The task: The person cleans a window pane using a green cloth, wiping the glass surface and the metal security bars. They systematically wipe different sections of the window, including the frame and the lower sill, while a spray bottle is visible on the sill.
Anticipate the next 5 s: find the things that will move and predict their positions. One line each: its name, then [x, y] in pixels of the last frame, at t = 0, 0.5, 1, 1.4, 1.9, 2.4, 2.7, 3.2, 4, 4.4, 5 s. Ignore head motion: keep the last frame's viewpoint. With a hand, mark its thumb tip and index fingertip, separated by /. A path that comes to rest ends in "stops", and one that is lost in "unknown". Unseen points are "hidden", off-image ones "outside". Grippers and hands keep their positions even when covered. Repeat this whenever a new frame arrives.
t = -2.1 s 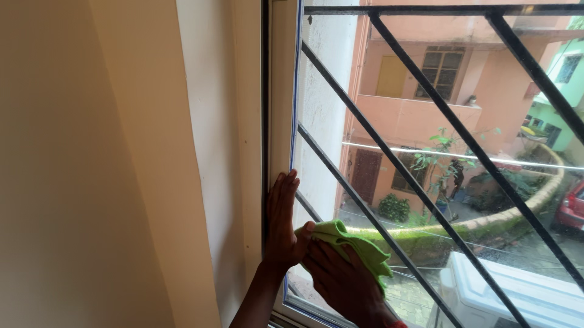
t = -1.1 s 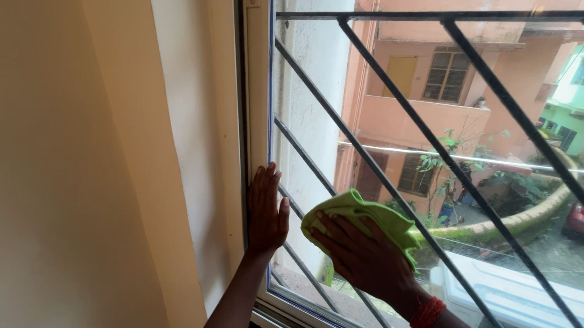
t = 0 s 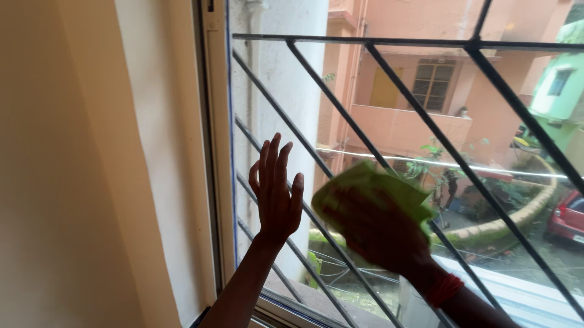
green cloth: [372, 206] [462, 120] [486, 163] [510, 165] [551, 124] [551, 216] [528, 250] [573, 164] [549, 193] [475, 239] outside
left hand: [299, 174]/[288, 144] [310, 167]/[293, 137] [311, 165]/[294, 134] [327, 168]/[302, 141] [377, 170]/[355, 138] [402, 174]/[383, 140] [403, 175]/[383, 141] [404, 176]/[385, 143] [406, 183]/[390, 146] [406, 182]/[391, 147] [401, 189]/[392, 154]
right hand: [346, 235]/[325, 208] [401, 147]/[402, 103] [434, 190]/[419, 164] [447, 189]/[445, 152] [481, 143]/[492, 102] [490, 218]/[505, 186] [475, 253]/[486, 223] [500, 166]/[530, 128] [482, 190]/[510, 157] [426, 244]/[435, 213] [541, 67]/outside

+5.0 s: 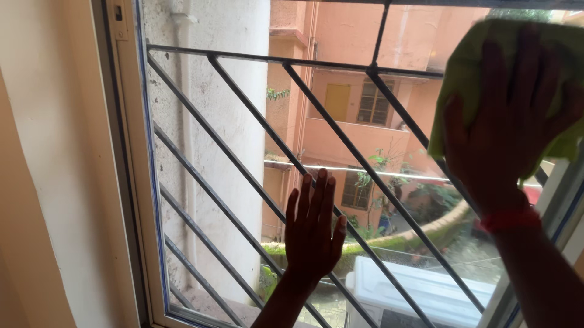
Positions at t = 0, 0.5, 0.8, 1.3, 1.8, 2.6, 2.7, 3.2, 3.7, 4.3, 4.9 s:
green cloth: [511, 93] [374, 190] [368, 177] [349, 148] [390, 154] [339, 149] [320, 168] [336, 114] [285, 115] [227, 197] [228, 282]
left hand: [340, 214]/[329, 178] [304, 213]/[292, 180] [247, 194]/[230, 161] [235, 196]/[215, 160] [239, 207]/[220, 167] [196, 196]/[191, 164] [195, 197]/[191, 166] [197, 203]/[195, 171] [191, 207]/[190, 177] [171, 210]/[168, 178] [177, 215]/[173, 181]
right hand: [453, 96]/[490, 49] [334, 211]/[329, 176] [328, 202]/[320, 170] [309, 167]/[304, 129] [352, 154]/[369, 111] [294, 165]/[305, 124] [278, 186]/[286, 146] [294, 136]/[295, 95] [237, 134]/[247, 91] [190, 225]/[181, 192] [207, 316]/[188, 288]

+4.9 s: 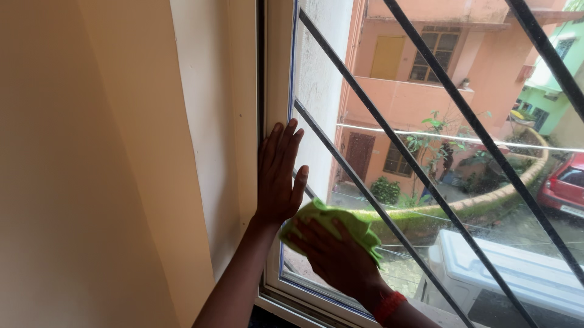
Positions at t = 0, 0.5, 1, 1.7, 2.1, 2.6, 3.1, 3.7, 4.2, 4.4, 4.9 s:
green cloth: [331, 234] [403, 134] [353, 198] [326, 268] [331, 270] [384, 296] [430, 325] outside outside outside outside
left hand: [305, 164]/[298, 129] [303, 166]/[298, 131] [316, 188]/[303, 150] [323, 301]/[297, 270] [327, 297]/[304, 269] [383, 324]/[352, 291] outside/[398, 314] outside outside outside/[530, 327] [442, 208]/[461, 177]
right hand: [311, 262]/[295, 236] [348, 166]/[338, 131] [314, 226]/[310, 198] [312, 295]/[295, 267] [318, 297]/[305, 271] [384, 314]/[364, 285] outside/[413, 311] outside outside/[494, 326] [468, 325]/[503, 316] [467, 318]/[502, 307]

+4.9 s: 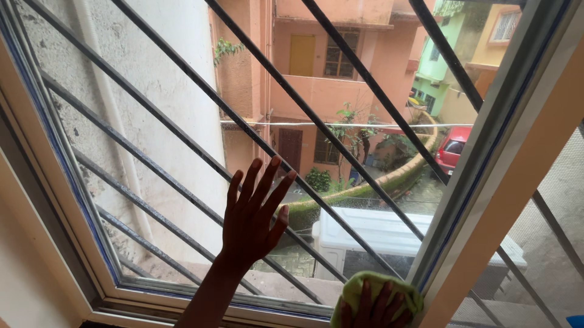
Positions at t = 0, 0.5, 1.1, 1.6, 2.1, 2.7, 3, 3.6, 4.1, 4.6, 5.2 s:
green cloth: [378, 302] [377, 292] [431, 129] [384, 183] [356, 221] [323, 167] [295, 229] [297, 132] [307, 168] [302, 63] [255, 180]
left hand: [283, 205]/[290, 173] [282, 207]/[287, 176] [282, 211]/[287, 180] [283, 213]/[287, 182] [281, 213]/[283, 182] [222, 187]/[217, 153] [200, 171]/[191, 130] [186, 175]/[180, 127] [188, 177]/[177, 125] [179, 171]/[163, 127] [157, 167]/[153, 127]
right hand: [347, 298]/[372, 280] [340, 291]/[361, 269] [373, 122]/[403, 75] [332, 191]/[346, 152] [318, 227]/[319, 197] [282, 178]/[283, 143] [265, 259]/[254, 233] [248, 154]/[256, 106] [273, 163]/[274, 124] [250, 83]/[255, 29] [224, 199]/[204, 178]

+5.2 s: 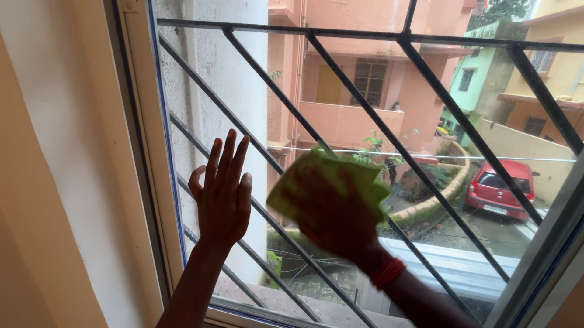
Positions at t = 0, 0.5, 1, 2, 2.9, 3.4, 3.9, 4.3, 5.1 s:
green cloth: [328, 191] [394, 47] [300, 195] outside outside outside outside outside outside
left hand: [244, 176]/[244, 140] [242, 176]/[243, 143] [232, 174]/[224, 139] [365, 52]/outside [377, 22]/outside unknown
right hand: [297, 209]/[282, 188] [334, 51]/outside [272, 226]/[254, 197] outside unknown

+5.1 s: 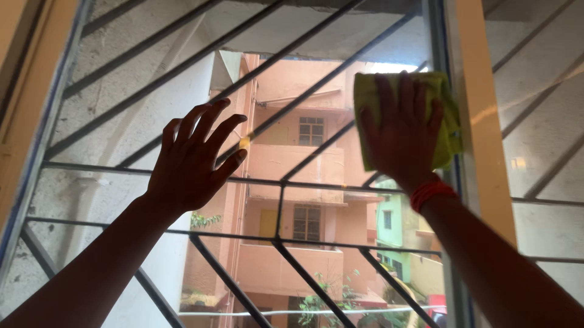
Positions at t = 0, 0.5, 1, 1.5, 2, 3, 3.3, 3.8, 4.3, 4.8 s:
green cloth: [405, 121] [392, 64] [291, 103] [267, 105] [353, 94] [394, 105] [332, 141] [250, 227] [367, 91] [217, 123]
left hand: [242, 156]/[235, 117] [239, 139]/[232, 99] [216, 131]/[203, 91] [175, 131]/[169, 101] [162, 143]/[161, 114] [157, 145]/[156, 120] [155, 144]/[152, 120] [153, 146]/[155, 122] [159, 148]/[155, 124] [193, 105]/[206, 87]
right hand: [367, 109]/[384, 75] [352, 50]/[372, 17] [257, 110]/[260, 72] [226, 108]/[232, 74] [310, 85]/[321, 50] [348, 102]/[360, 69] [293, 147]/[298, 111] [214, 257]/[192, 232] [327, 78]/[347, 47] [209, 113]/[216, 68]

